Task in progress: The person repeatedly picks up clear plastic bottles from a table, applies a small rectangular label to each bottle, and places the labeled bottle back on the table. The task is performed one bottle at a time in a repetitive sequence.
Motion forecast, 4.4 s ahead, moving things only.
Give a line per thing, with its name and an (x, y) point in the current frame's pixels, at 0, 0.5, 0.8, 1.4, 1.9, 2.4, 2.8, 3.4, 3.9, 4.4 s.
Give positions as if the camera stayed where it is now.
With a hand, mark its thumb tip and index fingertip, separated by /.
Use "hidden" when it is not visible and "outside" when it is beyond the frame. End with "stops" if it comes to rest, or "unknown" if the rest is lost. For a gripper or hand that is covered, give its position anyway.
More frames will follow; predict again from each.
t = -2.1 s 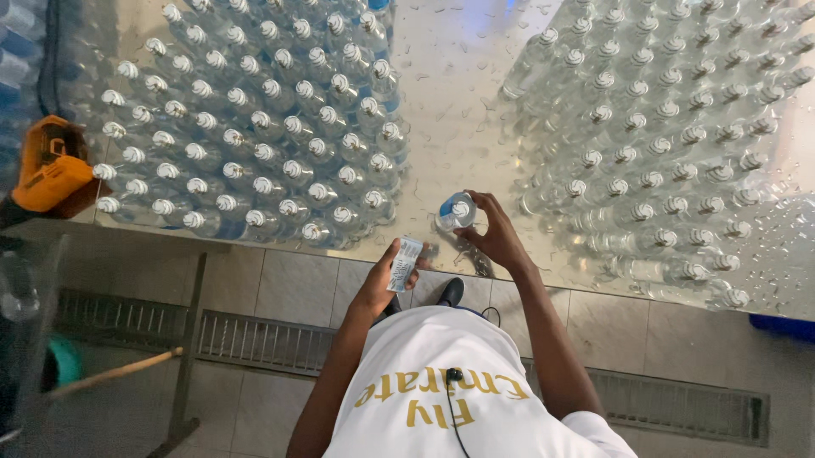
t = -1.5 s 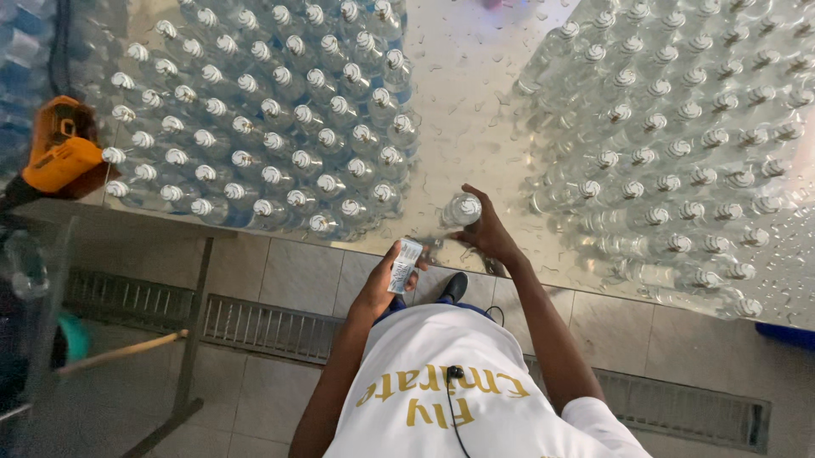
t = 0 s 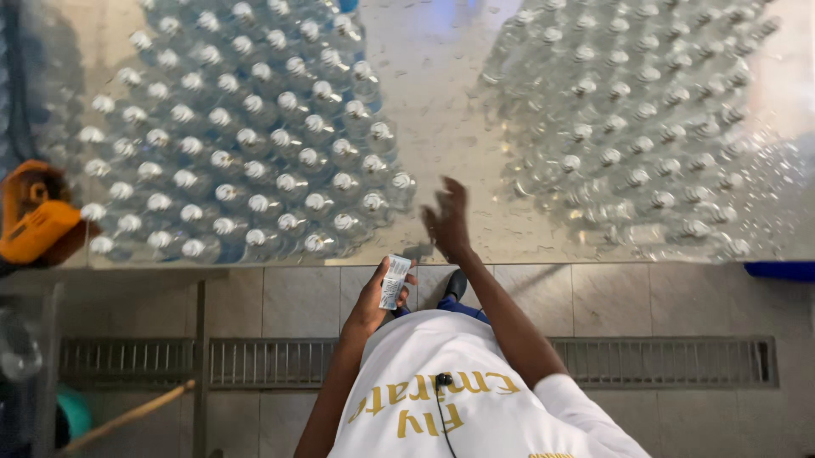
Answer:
stack of printed labels: (395, 281) (426, 266) (443, 255) (468, 267) (479, 266) (448, 256) (441, 240) (453, 216) (455, 217) (437, 250)
clear plastic bottle with white cap: hidden (530, 184) (487, 206) (484, 203) (484, 203) (484, 203) (484, 203) (484, 203) (488, 205) (480, 203)
blue and white sleeve label: hidden hidden hidden hidden hidden (473, 225) (484, 202) (485, 200) (485, 202) hidden
left hand: (387, 259)/(413, 263) (422, 240)/(449, 250) (438, 230)/(465, 239) (465, 241)/(483, 259) (475, 242)/(498, 260) (442, 229)/(470, 245) (432, 220)/(460, 224) (440, 197)/(475, 199) (440, 201)/(473, 215) (423, 239)/(448, 239)
right hand: (423, 208)/(434, 194) (500, 189)/(549, 184) (469, 227)/(504, 205) (480, 252)/(485, 244) (494, 248)/(493, 237) (499, 227)/(495, 223) (505, 194)/(502, 188) (503, 211)/(503, 196) (477, 228)/(488, 177) (472, 224)/(476, 182)

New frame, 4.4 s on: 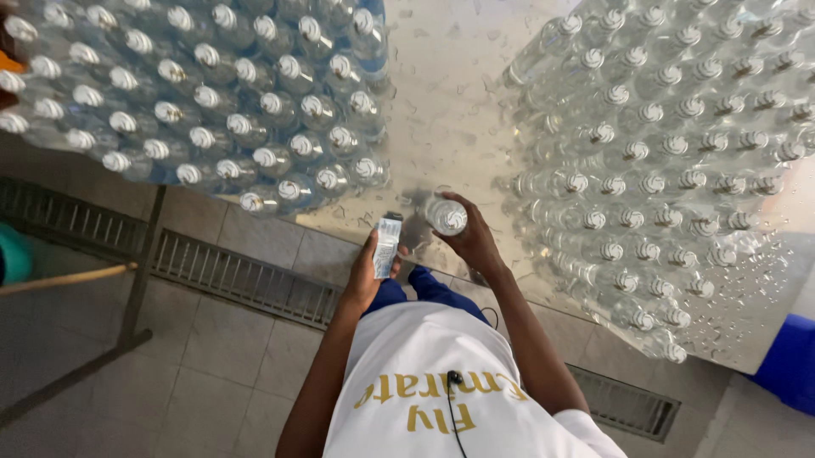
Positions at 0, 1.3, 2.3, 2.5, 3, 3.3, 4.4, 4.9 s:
stack of printed labels: (386, 247) (365, 254) (378, 258) (381, 260) (400, 251) (416, 269) (397, 256) (420, 237)
clear plastic bottle with white cap: (446, 215) (391, 140) stops
clear plastic bottle with white cap: hidden hidden (591, 282) (545, 269) (463, 214) stops
left hand: (374, 231)/(402, 238) (354, 237)/(381, 239) (378, 236)/(402, 250) (380, 238)/(404, 252) (397, 229)/(423, 244) (420, 246)/(439, 270) (385, 237)/(421, 233) (408, 217)/(444, 226)
right hand: (429, 234)/(449, 192) (395, 171)/(425, 134) (556, 264)/(579, 291) (510, 257)/(540, 276) (436, 222)/(478, 214) (442, 268)/(457, 248) (476, 213)/(474, 206) (478, 208)/(477, 199)

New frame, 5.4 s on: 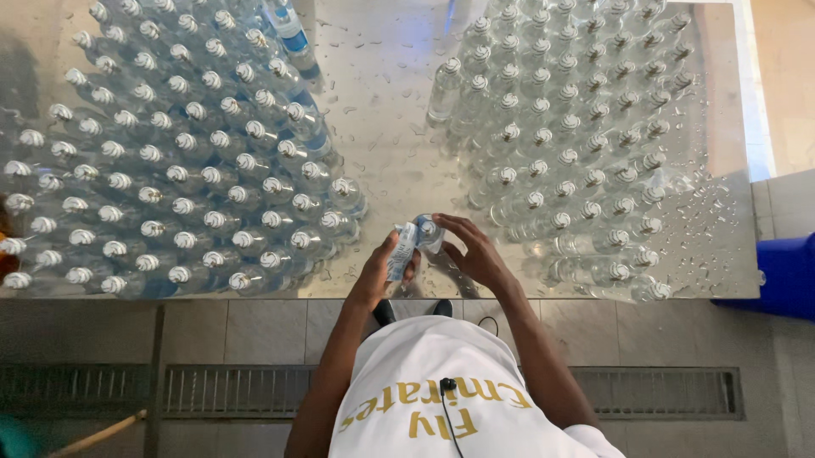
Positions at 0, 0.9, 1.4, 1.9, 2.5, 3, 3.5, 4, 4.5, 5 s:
stack of printed labels: (401, 252) (362, 300) (342, 309) (316, 319) (320, 296) (376, 284) (395, 278) (412, 292) (388, 271) (405, 262)
clear plastic bottle with white cap: (428, 233) (422, 230) (420, 229) (372, 160) (327, 146) stops
clear plastic bottle with white cap: hidden hidden hidden hidden hidden (540, 231) (436, 230) stops
left hand: (394, 231)/(420, 242) (345, 285)/(373, 281) (325, 296)/(352, 289) (296, 307)/(330, 293) (303, 280)/(339, 273) (365, 264)/(399, 268) (382, 258)/(412, 267) (414, 266)/(433, 283) (378, 251)/(407, 249) (392, 243)/(419, 241)
right hand: (441, 244)/(435, 221) (419, 252)/(422, 217) (414, 252)/(421, 225) (371, 186)/(376, 161) (442, 209)/(449, 201) (514, 236)/(548, 237) (421, 243)/(457, 212) (426, 280)/(431, 261) (447, 223)/(448, 215) (446, 230)/(441, 214)

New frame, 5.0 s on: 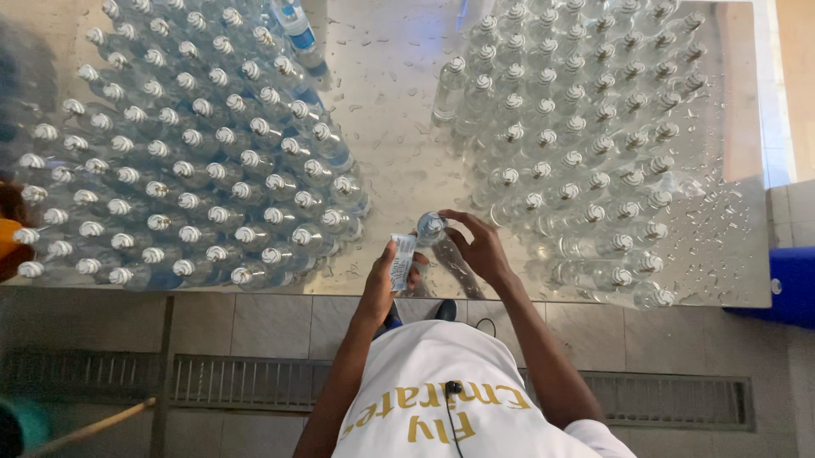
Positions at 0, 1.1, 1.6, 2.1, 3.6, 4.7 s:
stack of printed labels: (402, 261) (377, 280) (365, 285) (344, 299) (408, 301) (398, 259)
clear plastic bottle with white cap: (430, 228) (431, 227) (405, 210) (352, 160) stops
left hand: (390, 242)/(417, 240) (366, 263)/(391, 256) (350, 267)/(378, 260) (332, 282)/(359, 274) (407, 270)/(432, 280) (381, 242)/(417, 240)
right hand: (444, 230)/(440, 213) (423, 248)/(433, 220) (399, 231)/(408, 207) (379, 192)/(383, 158) (414, 285)/(416, 264) (453, 222)/(445, 215)

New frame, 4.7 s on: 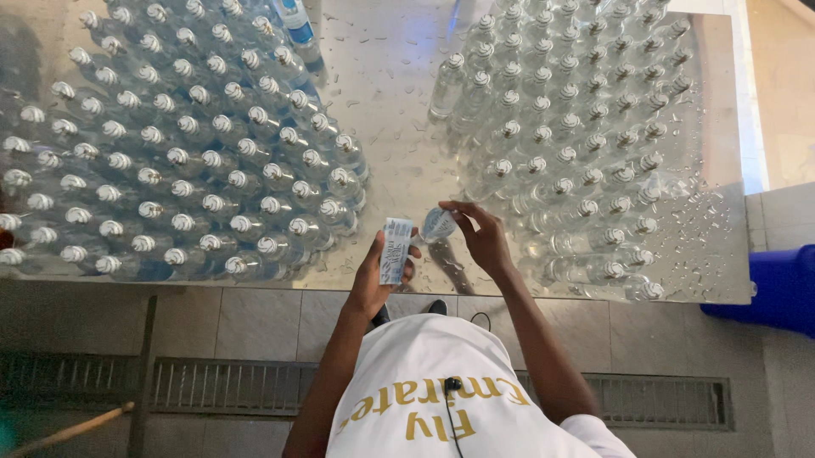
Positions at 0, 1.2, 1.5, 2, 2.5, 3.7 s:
stack of printed labels: (396, 251) (376, 255) (369, 267) (356, 277) (345, 275) (381, 279)
clear plastic bottle with white cap: (438, 224) (440, 225) (438, 226) (417, 214) (376, 176) (375, 172)
left hand: (380, 233)/(415, 232) (361, 241)/(391, 230) (352, 254)/(382, 243) (338, 265)/(368, 252) (328, 263)/(359, 252) (375, 258)/(400, 272)
right hand: (452, 213)/(443, 205) (429, 244)/(443, 207) (420, 243)/(439, 224) (402, 234)/(417, 213) (371, 203)/(394, 166) (420, 283)/(428, 265)

